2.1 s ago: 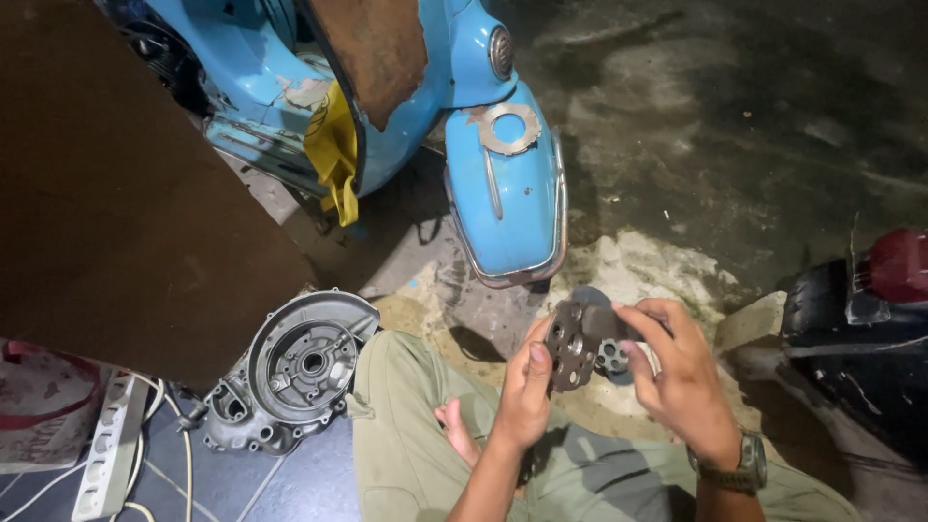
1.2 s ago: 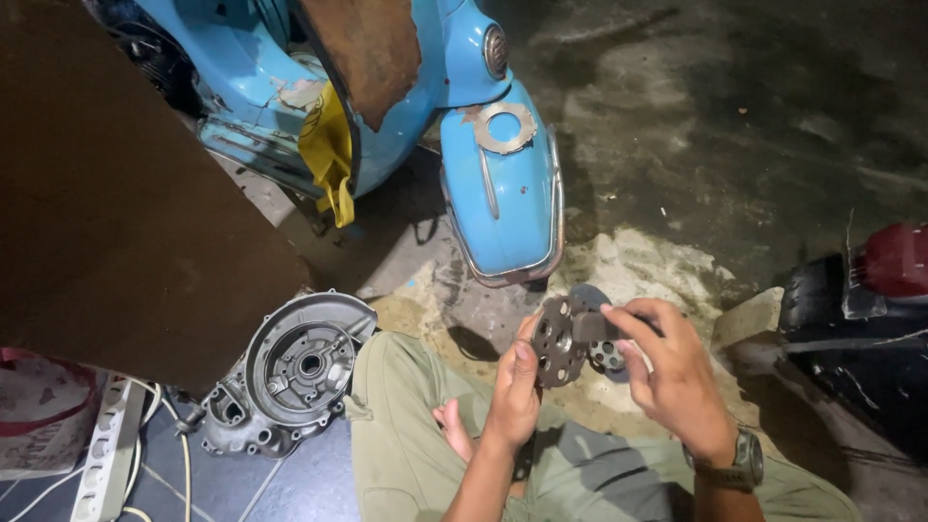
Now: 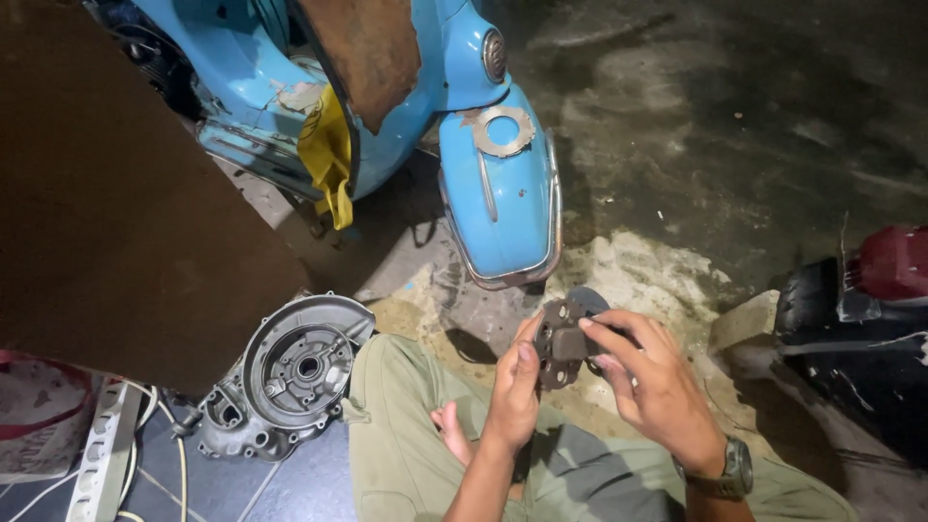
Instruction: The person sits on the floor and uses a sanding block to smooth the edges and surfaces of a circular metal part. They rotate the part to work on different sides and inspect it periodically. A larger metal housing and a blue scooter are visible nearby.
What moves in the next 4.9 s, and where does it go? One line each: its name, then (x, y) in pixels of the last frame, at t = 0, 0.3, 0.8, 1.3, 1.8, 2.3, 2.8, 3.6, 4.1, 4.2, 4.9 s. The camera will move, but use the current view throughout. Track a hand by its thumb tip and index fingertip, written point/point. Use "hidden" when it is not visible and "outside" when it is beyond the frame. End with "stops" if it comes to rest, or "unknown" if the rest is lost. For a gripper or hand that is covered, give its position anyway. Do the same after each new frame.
round perforated metal clutch plate: (560, 345) (558, 342) (558, 342) (554, 333) (549, 330) (549, 329) (550, 332) (556, 344) (553, 342) (557, 347) (546, 339)
flat dark sanding block: (594, 344) (593, 345) (613, 327) (611, 335) (624, 330) (620, 333) (604, 344) (614, 337) (608, 346) (620, 334) (648, 320)
left hand: (527, 345)/(558, 310) (524, 346)/(559, 311) (518, 344)/(554, 306) (517, 336)/(551, 306) (505, 338)/(544, 308) (506, 335)/(543, 322) (510, 338)/(536, 306) (512, 341)/(555, 329) (511, 341)/(555, 332) (514, 344)/(559, 339) (498, 344)/(536, 324)
right hand: (602, 366)/(583, 325) (602, 364)/(583, 326) (624, 346)/(605, 306) (609, 354)/(582, 316) (621, 358)/(594, 313) (617, 352)/(597, 310) (608, 367)/(596, 323) (619, 364)/(609, 317) (613, 368)/(599, 325) (625, 358)/(610, 310) (644, 343)/(651, 292)

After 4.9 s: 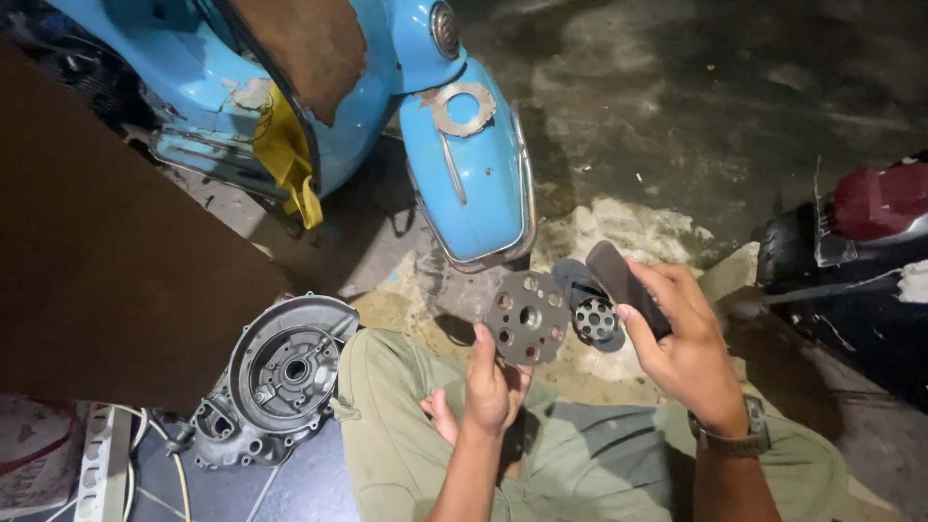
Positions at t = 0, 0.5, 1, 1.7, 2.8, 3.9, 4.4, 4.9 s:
round perforated metal clutch plate: (528, 318) (552, 330) (555, 332) (560, 330) (569, 335) (571, 332) (565, 340) (557, 340)
flat dark sanding block: (626, 290) (586, 303) (595, 305) (597, 305) (598, 306) (596, 304) (594, 303) (581, 310)
left hand: (480, 327)/(518, 304) (541, 356)/(543, 300) (550, 359)/(547, 299) (543, 357)/(544, 297) (575, 379)/(554, 297) (575, 378)/(561, 301) (564, 384)/(538, 309) (560, 382)/(538, 312)
right hand: (624, 313)/(627, 261) (586, 329)/(586, 278) (599, 332)/(590, 283) (604, 329)/(593, 281) (599, 327)/(594, 279) (596, 325)/(594, 278) (597, 318)/(587, 282) (585, 325)/(569, 294)

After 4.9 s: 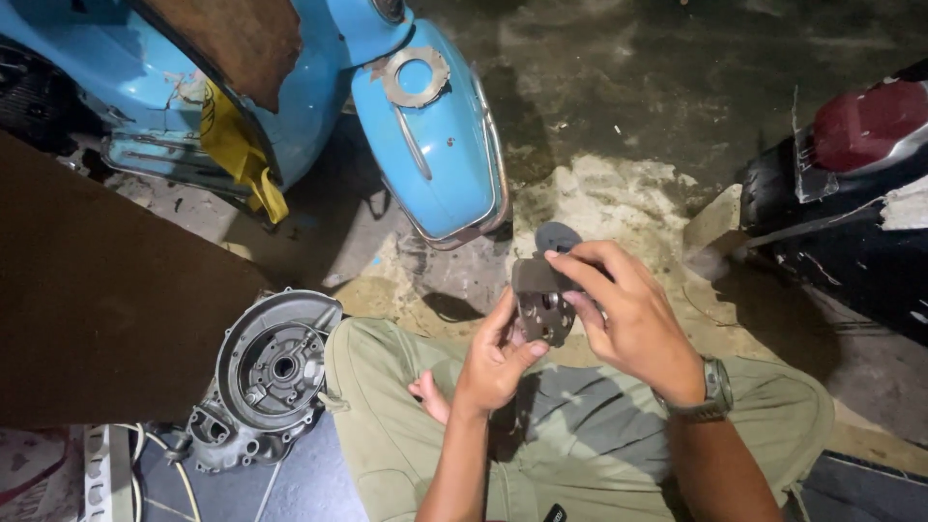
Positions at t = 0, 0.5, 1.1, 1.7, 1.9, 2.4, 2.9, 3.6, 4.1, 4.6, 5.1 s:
round perforated metal clutch plate: (544, 307) (542, 304) (544, 302) (548, 310) (538, 296) (541, 304) (532, 306) (527, 310) (528, 308) (511, 298) (525, 305)
flat dark sanding block: (563, 276) (569, 266) (580, 260) (556, 284) (593, 247) (575, 270) (554, 281) (545, 284) (561, 270) (604, 237) (568, 262)
left hand: (550, 350)/(522, 281) (543, 344)/(513, 273) (546, 341)/(521, 271) (553, 343)/(537, 285) (533, 335)/(514, 276) (538, 336)/(520, 278) (526, 333)/(527, 299) (517, 335)/(517, 291) (510, 332)/(514, 277) (471, 320)/(486, 274) (483, 328)/(500, 294)
right hand: (569, 290)/(548, 259) (583, 276)/(561, 250) (585, 275)/(565, 244) (556, 295)/(536, 267) (596, 263)/(588, 226) (572, 279)/(546, 254) (551, 295)/(522, 274) (553, 296)/(523, 275) (569, 285)/(548, 258) (610, 255)/(598, 223) (571, 278)/(554, 251)

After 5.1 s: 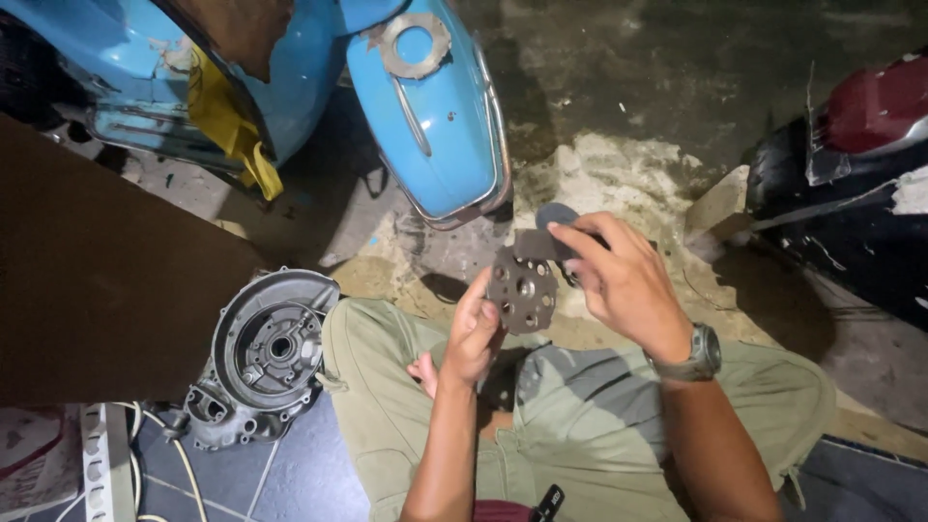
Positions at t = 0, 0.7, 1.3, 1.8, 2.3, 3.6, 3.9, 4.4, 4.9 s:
flat dark sanding block: (566, 244) (564, 242) (552, 253) (558, 255) (553, 264) (553, 262) (549, 265) (565, 248) (574, 250)
left hand: (479, 313)/(496, 277) (483, 311)/(494, 274) (492, 303)/(511, 262) (495, 305)/(518, 266) (501, 293)/(520, 293) (517, 292)/(518, 285) (517, 297)/(518, 297) (508, 301)/(503, 281) (507, 295)/(508, 287)
right hand: (569, 260)/(552, 232) (577, 252)/(554, 227) (557, 261)/(537, 238) (562, 266)/(543, 240) (545, 274)/(526, 251) (547, 272)/(523, 254) (541, 279)/(515, 258) (574, 257)/(553, 231) (562, 262)/(539, 239)

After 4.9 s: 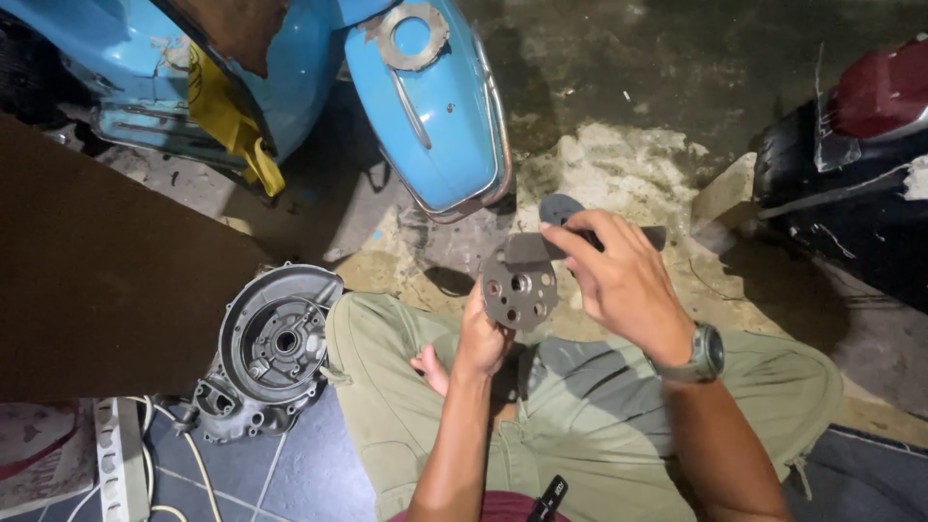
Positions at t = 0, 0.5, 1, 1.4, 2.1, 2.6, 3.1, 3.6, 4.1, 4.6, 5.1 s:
round perforated metal clutch plate: (519, 286) (508, 288) (504, 288) (505, 288) (504, 288) (503, 285) (507, 285) (505, 286) (491, 279) (488, 276) (483, 271)
flat dark sanding block: (580, 242) (523, 273) (530, 267) (531, 258) (523, 265) (510, 270) (526, 245) (513, 271) (499, 287) (491, 292) (484, 292)
left hand: (513, 288)/(514, 280) (509, 284)/(511, 281) (495, 282)/(501, 284) (500, 282)/(504, 294) (505, 291)/(504, 298) (502, 288)/(506, 298) (507, 287)/(500, 280) (498, 288)/(504, 301) (491, 283)/(490, 274) (488, 283)/(489, 279) (507, 290)/(489, 274)
right hand: (568, 254)/(544, 231) (536, 291)/(510, 261) (543, 275)/(527, 248) (545, 277)/(527, 247) (538, 279)/(519, 260) (522, 295)/(503, 274) (534, 274)/(522, 247) (521, 293)/(505, 278) (515, 311)/(498, 296) (504, 312)/(491, 301) (499, 316)/(490, 307)

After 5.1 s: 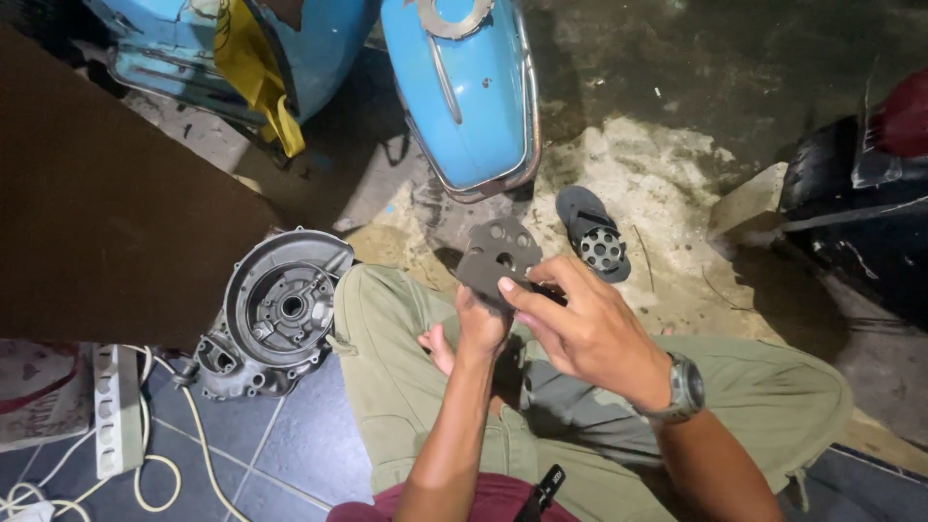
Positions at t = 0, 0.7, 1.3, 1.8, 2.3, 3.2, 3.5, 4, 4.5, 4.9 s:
flat dark sanding block: (509, 283) (515, 300) (546, 277) (522, 304) (544, 290) (529, 306) (536, 301) (545, 299) (554, 284) (560, 283)
left hand: (525, 283)/(508, 265) (495, 275)/(482, 279) (466, 269)/(481, 280) (463, 273)/(482, 278) (469, 270)/(481, 278) (479, 279)/(486, 273) (464, 268)/(486, 262) (465, 276)/(486, 256) (484, 271)/(495, 273) (506, 273)/(502, 256)
right hand: (523, 309)/(513, 298) (528, 318)/(514, 314) (563, 293)/(552, 287) (543, 324)/(527, 324) (564, 310)/(547, 303) (549, 330)/(528, 321) (555, 321)/(538, 314) (565, 319)/(550, 311) (558, 314)/(550, 288) (564, 309)/(554, 286)

